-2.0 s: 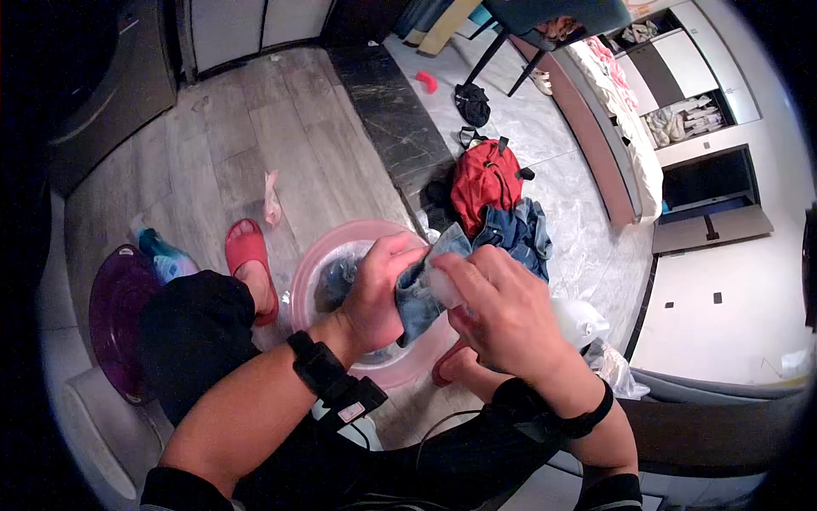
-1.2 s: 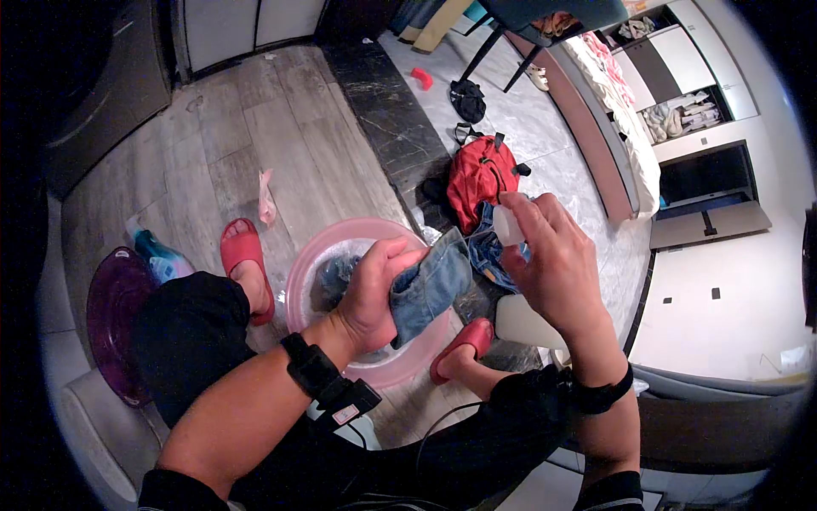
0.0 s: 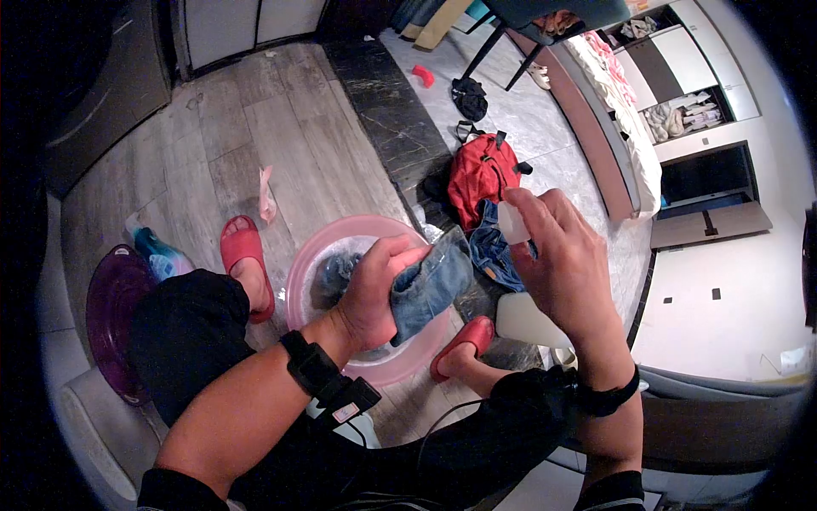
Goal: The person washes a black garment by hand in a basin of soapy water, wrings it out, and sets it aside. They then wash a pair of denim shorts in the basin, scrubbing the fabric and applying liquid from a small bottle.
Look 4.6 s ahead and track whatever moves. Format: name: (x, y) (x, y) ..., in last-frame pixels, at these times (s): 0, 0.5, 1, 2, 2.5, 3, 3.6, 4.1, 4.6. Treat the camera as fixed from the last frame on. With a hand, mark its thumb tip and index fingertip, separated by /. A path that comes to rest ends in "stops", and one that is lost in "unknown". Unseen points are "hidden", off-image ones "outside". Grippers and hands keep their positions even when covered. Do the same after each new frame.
wet light-blue denim garment: (419, 289) (420, 289) (415, 295) (421, 290) (445, 277) (434, 264) (436, 280) (381, 282) (445, 284)
small translucent plastic cap: (513, 222) (501, 238) (461, 279) (528, 242) (487, 295) (469, 293) stops
left hand: (403, 237)/(455, 255) (401, 241)/(452, 255) (401, 237)/(445, 253) (398, 235)/(443, 250) (406, 238)/(436, 250) (394, 216)/(412, 232) (430, 227)/(451, 239) (440, 221)/(459, 236) (452, 219)/(465, 229)
right hand: (529, 247)/(513, 198) (517, 258)/(502, 211) (483, 305)/(465, 256) (513, 250)/(520, 229) (481, 287)/(483, 290) (462, 289)/(474, 291) (474, 232)/(448, 237) (451, 281)/(441, 260) (448, 274)/(449, 246)

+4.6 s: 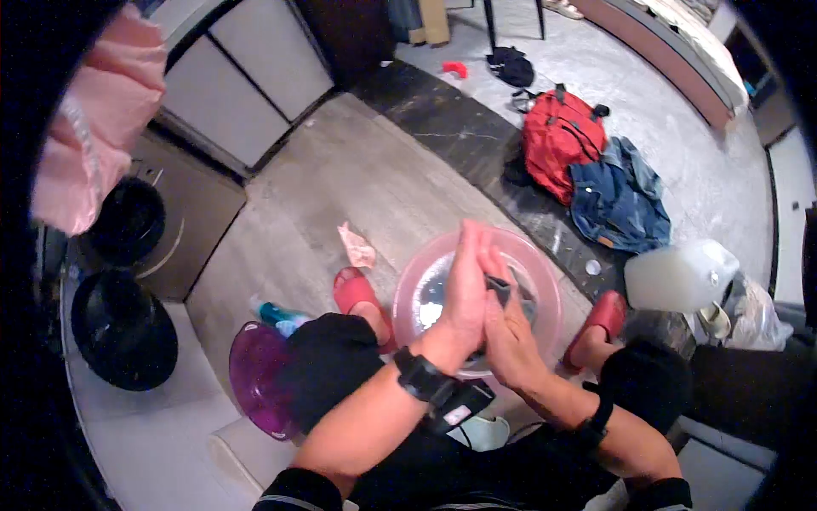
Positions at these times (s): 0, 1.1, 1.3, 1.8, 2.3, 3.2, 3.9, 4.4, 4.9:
wet light-blue denim garment: (495, 296) (528, 331) (535, 325) (529, 337) (527, 347) (542, 301) (546, 297) (535, 292) (541, 295)
left hand: (474, 228)/(506, 227) (507, 231)/(522, 250) (508, 222)/(524, 249) (507, 233)/(524, 251) (522, 238)/(534, 251) (514, 220)/(523, 251) (529, 263)/(520, 250) (495, 240)/(510, 232) (511, 273)/(507, 260)
right hand: (491, 286)/(496, 252) (532, 241)/(528, 260) (524, 244)/(521, 256) (522, 252)/(518, 261) (520, 253)/(524, 261) (586, 218)/(563, 243) (601, 219)/(571, 234) (568, 234)/(549, 239) (589, 227)/(570, 230)

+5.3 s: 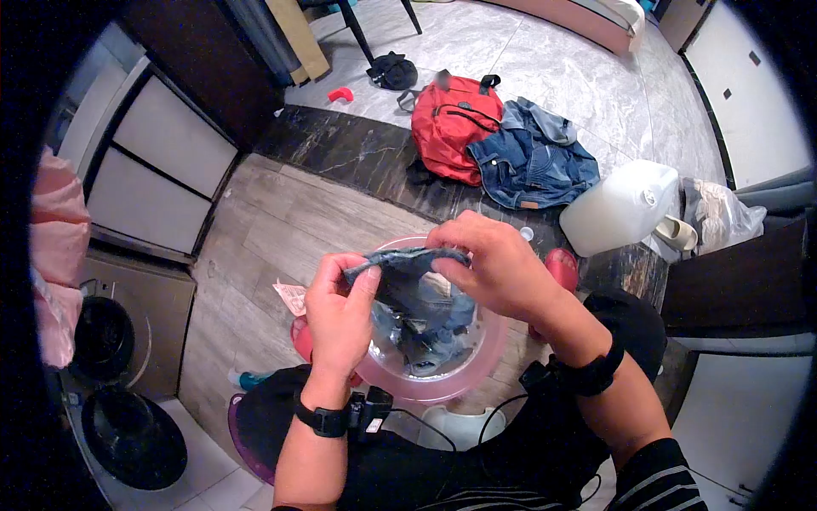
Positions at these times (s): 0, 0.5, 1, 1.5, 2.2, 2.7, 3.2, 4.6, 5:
wet light-blue denim garment: (419, 307) (420, 305) (419, 295) (424, 349) (439, 342) (442, 337) (418, 362) (414, 344) (433, 335)
left hand: (373, 269)/(365, 263) (376, 271)/(366, 251) (373, 258)/(389, 252) (390, 251)/(413, 252) (400, 252)/(420, 255) (399, 258)/(421, 257) (398, 259)/(416, 255) (398, 254)/(424, 265) (396, 257)/(422, 256)
right hand: (444, 267)/(441, 248) (445, 251)/(447, 234) (441, 216)/(439, 214) (393, 255)/(388, 241) (403, 250)/(400, 240) (406, 256)/(402, 242) (412, 246)/(410, 228) (407, 259)/(406, 242) (411, 252)/(410, 237)

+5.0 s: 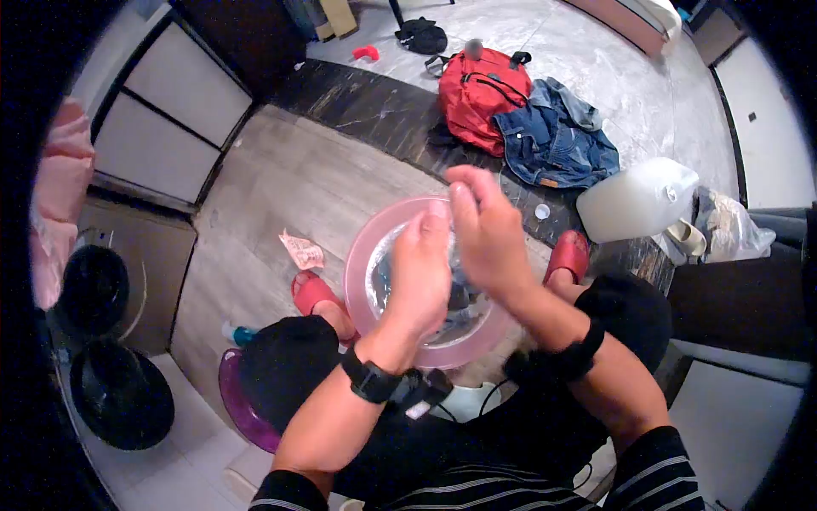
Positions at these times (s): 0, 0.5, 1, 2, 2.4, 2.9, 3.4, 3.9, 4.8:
wet light-blue denim garment: (460, 294) (447, 306) (446, 254) (464, 268) (449, 264) (445, 267) (452, 266) (448, 243) (438, 321)
left hand: (430, 207)/(455, 210) (428, 201)/(450, 207) (377, 181)/(400, 192) (437, 236)/(445, 210) (429, 208)/(445, 206) (435, 221)/(433, 202) (430, 204)/(447, 194) (378, 178)/(394, 180) (417, 194)/(445, 196)
right hand: (449, 202)/(447, 187) (449, 209)/(443, 191) (487, 165)/(476, 158) (464, 201)/(449, 190) (469, 190)/(450, 185) (445, 216)/(455, 211) (474, 204)/(464, 192) (502, 165)/(493, 160) (436, 202)/(433, 192)

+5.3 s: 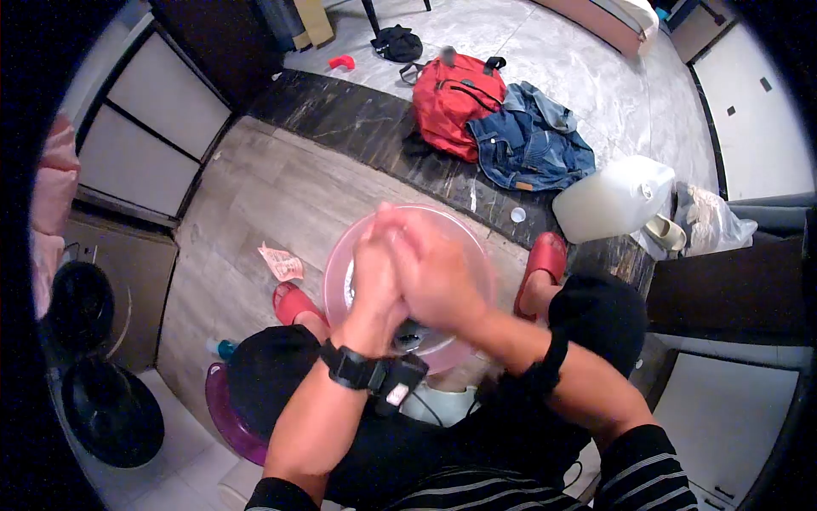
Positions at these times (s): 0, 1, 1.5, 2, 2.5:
wet light-blue denim garment: (408, 333) (437, 300) (409, 261) (394, 251) (414, 248)
left hand: (387, 208)/(417, 216) (406, 223)/(422, 220) (332, 140)/(363, 170) (312, 165)/(343, 180) (406, 242)/(397, 210)
right hand: (403, 217)/(399, 201) (411, 210)/(405, 192) (458, 129)/(442, 143) (419, 219)/(425, 196) (432, 212)/(419, 202)

